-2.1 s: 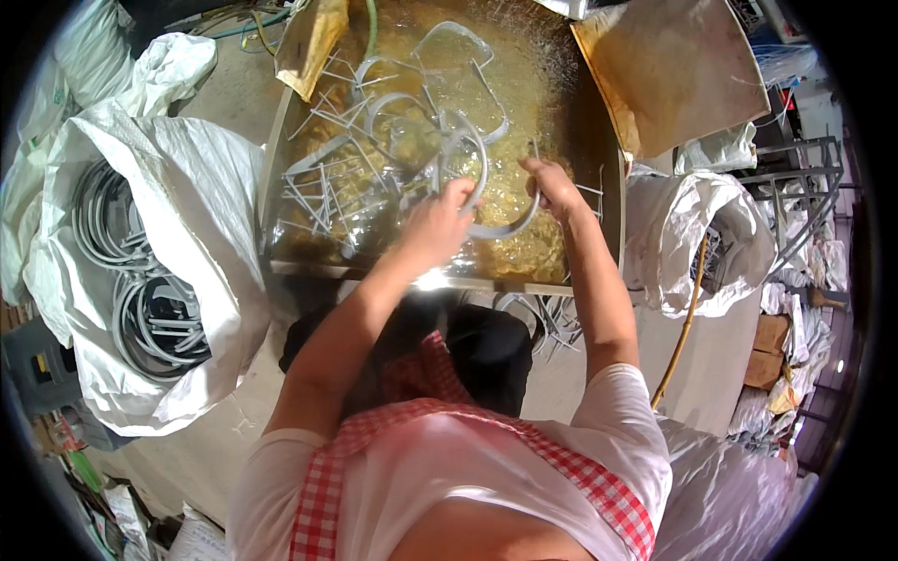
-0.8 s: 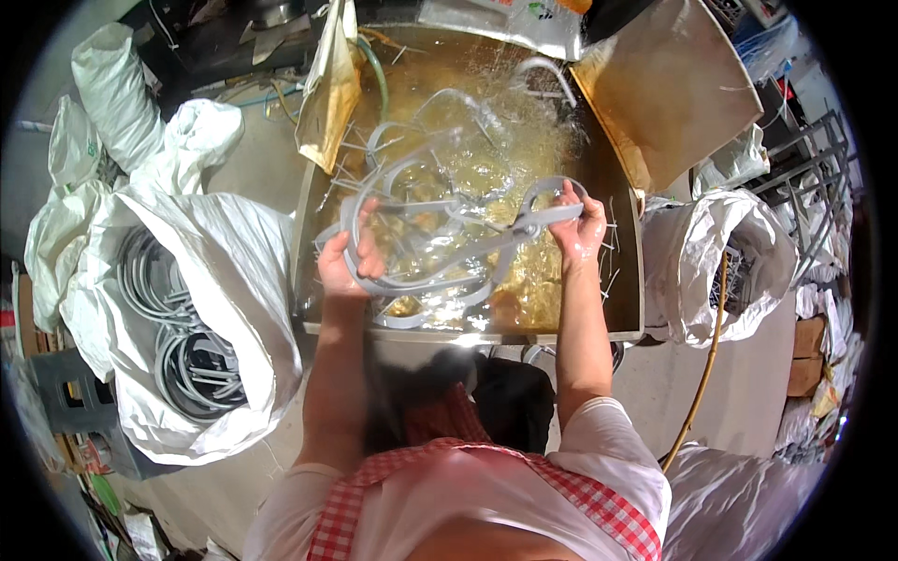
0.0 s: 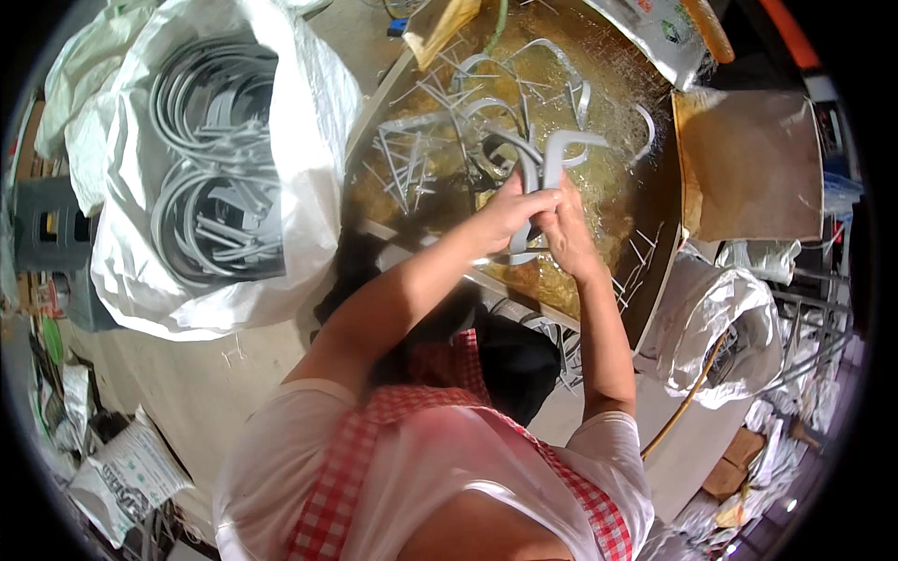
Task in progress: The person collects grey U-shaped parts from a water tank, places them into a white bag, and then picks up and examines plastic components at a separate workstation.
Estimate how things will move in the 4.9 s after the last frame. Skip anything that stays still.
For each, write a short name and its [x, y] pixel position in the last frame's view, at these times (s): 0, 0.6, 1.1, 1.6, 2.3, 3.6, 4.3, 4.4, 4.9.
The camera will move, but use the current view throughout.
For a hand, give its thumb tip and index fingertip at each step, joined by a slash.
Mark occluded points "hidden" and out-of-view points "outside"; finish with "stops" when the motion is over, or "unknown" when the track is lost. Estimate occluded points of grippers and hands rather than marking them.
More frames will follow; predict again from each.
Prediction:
stack of grey U-shaped plastic handles: [530, 175] [450, 122] [415, 104] [434, 97] [516, 165] [517, 151] [491, 154] [488, 157] [491, 165]
grey U-shaped plastic handle: hidden [441, 246] [507, 253] [472, 202] [592, 177] [654, 156] hidden hidden hidden
grey U-shaped plastic handle: hidden hidden hidden hidden hidden hidden [602, 137] [592, 134] [616, 118]
left hand: [558, 192]/[564, 171] [433, 97]/[460, 76] [387, 84]/[430, 78] [462, 123]/[465, 99] [513, 168]/[543, 163] [527, 215]/[528, 176] [503, 155]/[506, 139] [501, 159]/[503, 146] [504, 174]/[505, 153]
right hand: [548, 202]/[567, 164] [463, 255]/[459, 244] [542, 245]/[532, 233] [495, 215]/[494, 203] [612, 186]/[618, 180] [631, 167]/[620, 171] [616, 155]/[606, 157] [605, 150]/[592, 153] [601, 139]/[614, 134]

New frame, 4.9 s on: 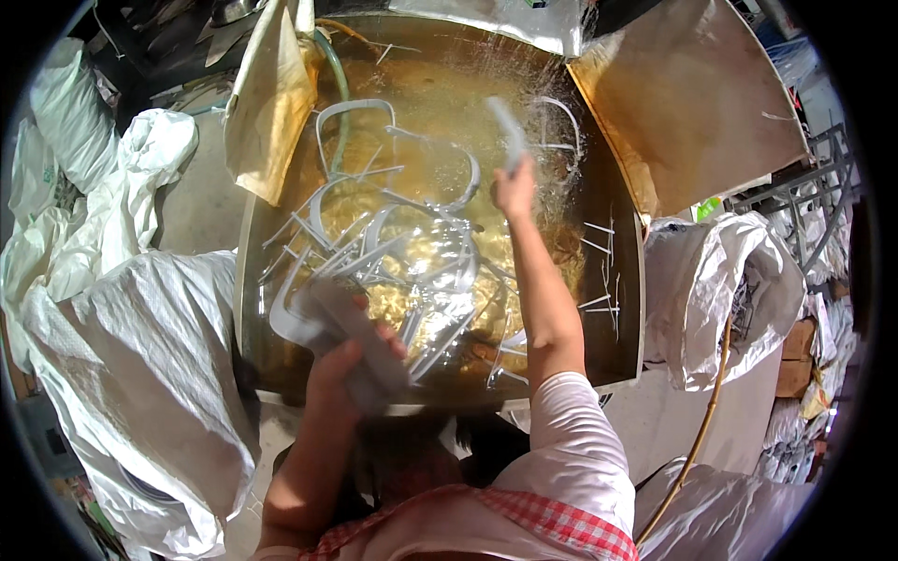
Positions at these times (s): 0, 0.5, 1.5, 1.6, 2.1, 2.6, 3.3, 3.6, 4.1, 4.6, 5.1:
stack of grey U-shaped plastic handles: [341, 334] [355, 284] [392, 192] [373, 188] [380, 207] [479, 209] hidden [80, 413] [195, 406] [182, 400] [150, 480]
left hand: [352, 347]/[361, 298] [400, 349]/[399, 296] [362, 288]/[355, 276] [350, 284]/[349, 288] [352, 287]/[355, 292] [417, 350]/[385, 311] unknown
right hand: [505, 171]/[518, 157] [442, 236]/[438, 180] [440, 230]/[442, 227] [473, 228]/[428, 238] [546, 305]/[546, 293] [655, 335]/[676, 277] unknown

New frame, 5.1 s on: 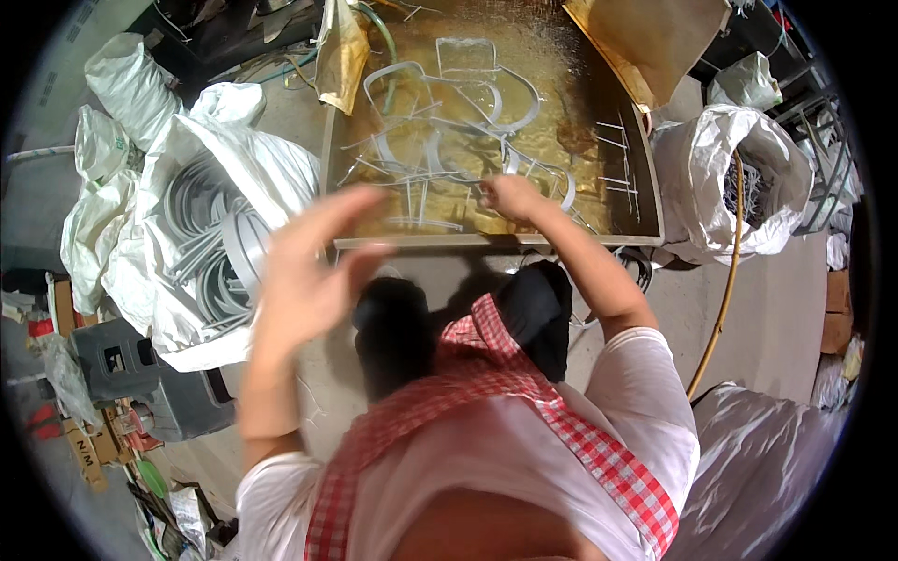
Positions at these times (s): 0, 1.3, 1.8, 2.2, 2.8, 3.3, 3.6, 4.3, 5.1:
stack of grey U-shaped plastic handles: hidden [393, 146] [393, 135] [392, 123] [418, 122] [424, 141] [435, 149] [406, 140] [355, 150]
grey U-shaped plastic handle: [554, 180] [554, 180] [494, 177] [544, 120] hidden hidden hidden hidden hidden
left hand: [377, 247]/[367, 198] [400, 146]/[405, 149] [398, 141]/[399, 152] [412, 136]/[411, 138] [422, 121]/[444, 126] [412, 126]/[437, 126] [431, 136]/[435, 119] [386, 130]/[399, 112] [333, 144]/[350, 121]
right hand: [479, 202]/[479, 188] [416, 165]/[410, 144] [466, 176]/[499, 166] [528, 125]/[535, 110] [449, 128]/[429, 122] [440, 129]/[423, 110] [470, 138]/[442, 122] [497, 175]/[480, 163] [427, 178]/[424, 181]

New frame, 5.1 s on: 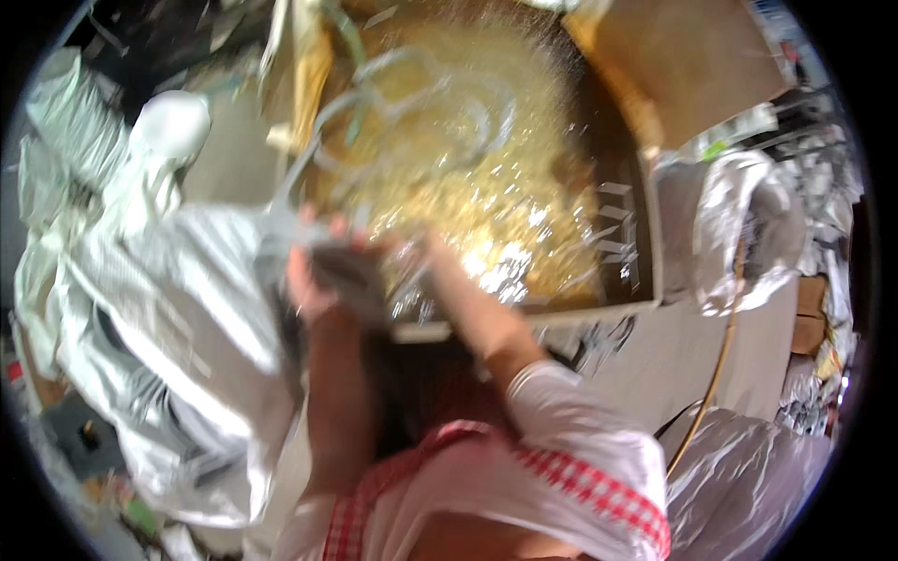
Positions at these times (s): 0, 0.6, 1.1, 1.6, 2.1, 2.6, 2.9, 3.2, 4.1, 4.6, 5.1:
stack of grey U-shaped plastic handles: [323, 252] [384, 221] [400, 206] [423, 216] [497, 264] [494, 265] [512, 252] [516, 252] [427, 126] [413, 137] [428, 194]
grey U-shaped plastic handle: [404, 266] [445, 122] [588, 143] hidden hidden hidden hidden hidden hidden hidden hidden
bunch of thin grey plastic sprues: hidden hidden hidden hidden hidden hidden hidden hidden [524, 247] [527, 227] [606, 236]
left hand: [292, 245]/[313, 205] [428, 221]/[434, 229] [388, 223]/[402, 207] [453, 258]/[462, 221] [488, 378]/[543, 315] [452, 383]/[514, 320] [476, 369]/[521, 319] [477, 360]/[526, 309] [404, 218]/[388, 196] [417, 222]/[402, 202] [416, 226]/[405, 180]
right hand: [406, 225]/[402, 225] [473, 225]/[464, 208] [573, 203]/[567, 193] [509, 255]/[505, 200] [484, 252]/[464, 235] [489, 243]/[482, 220] [502, 200]/[504, 158] [485, 219]/[474, 191] [507, 254]/[497, 243] [525, 259]/[522, 253] [612, 242]/[633, 233]

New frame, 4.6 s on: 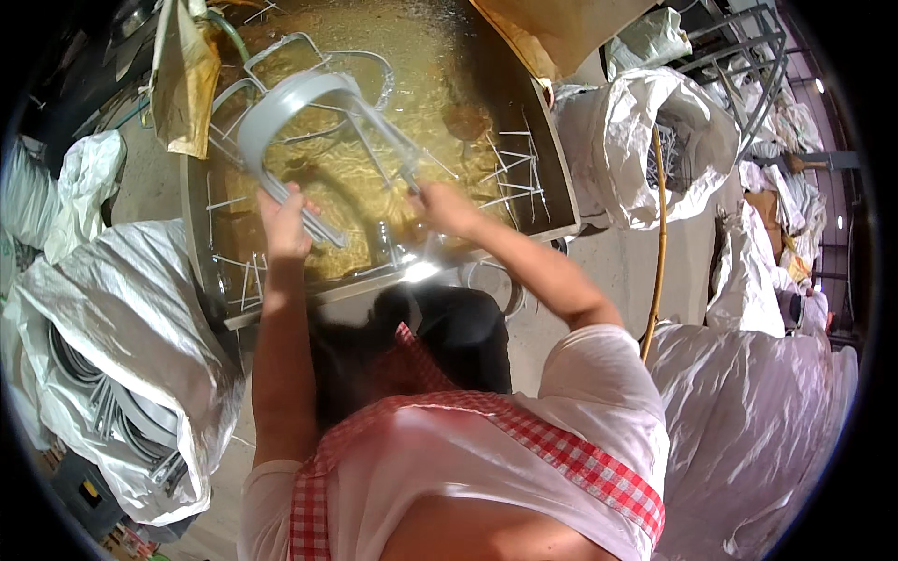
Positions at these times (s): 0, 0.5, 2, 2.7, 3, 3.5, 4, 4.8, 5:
stack of grey U-shaped plastic handles: [295, 119] [320, 170] [340, 154] [307, 176] stops
bunch of thin grey plastic sprues: [410, 175] [509, 174] [415, 196] [588, 241] hidden hidden hidden hidden hidden
bunch of thin grey plastic sprues: hidden hidden hidden hidden hidden [406, 224] [402, 220] [407, 167] [553, 108]
left hand: [301, 194]/[285, 179] [305, 199]/[287, 159] [371, 165]/[367, 146] [503, 182]/[486, 133] [322, 190]/[308, 178] [349, 207]/[324, 197] [397, 253]/[372, 233] [388, 183]/[395, 177] [369, 183]/[342, 159]
right hand: [413, 206]/[411, 202] [517, 179]/[537, 167] [401, 214]/[402, 158] [577, 225]/[589, 200] [725, 171]/[748, 176] [431, 182]/[438, 147] [399, 210]/[404, 189] [410, 184]/[424, 169] [531, 128]/[539, 132]

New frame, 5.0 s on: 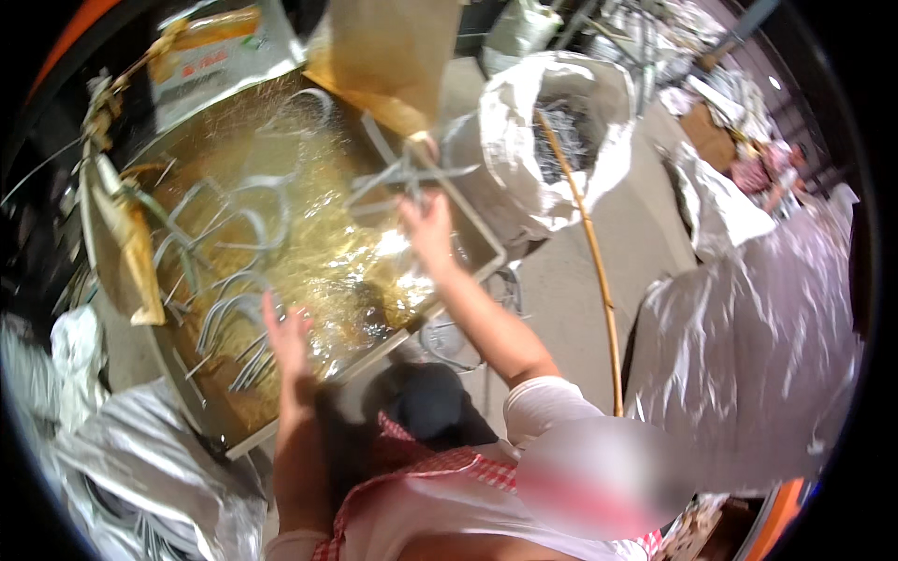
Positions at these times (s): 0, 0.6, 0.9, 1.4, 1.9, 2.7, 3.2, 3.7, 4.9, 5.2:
stack of grey U-shaped plastic handles: [241, 330] [241, 330] [241, 330] [241, 330] [241, 330] [233, 343] [261, 343] [270, 348] [250, 353] [257, 370]
grey U-shaped plastic handle: [264, 182] [264, 182] [264, 182] [259, 175] [247, 173] hidden hidden hidden hidden hidden
left hand: [293, 307]/[268, 293] [319, 332]/[316, 319] [312, 344]/[303, 330] [302, 375]/[289, 352] [309, 371]/[297, 351] [257, 332]/[256, 334] [256, 326]/[275, 329] [281, 333]/[304, 331] [234, 344]/[265, 328] [233, 355]/[292, 359]
right hand: [402, 200]/[413, 198] [428, 171]/[429, 164] [331, 197]/[336, 193] [287, 176]/[299, 169] [292, 176]/[286, 171] [263, 331]/[272, 320] [269, 332]/[275, 326] [292, 319]/[288, 337] [277, 316]/[228, 268] [259, 318]/[223, 292]

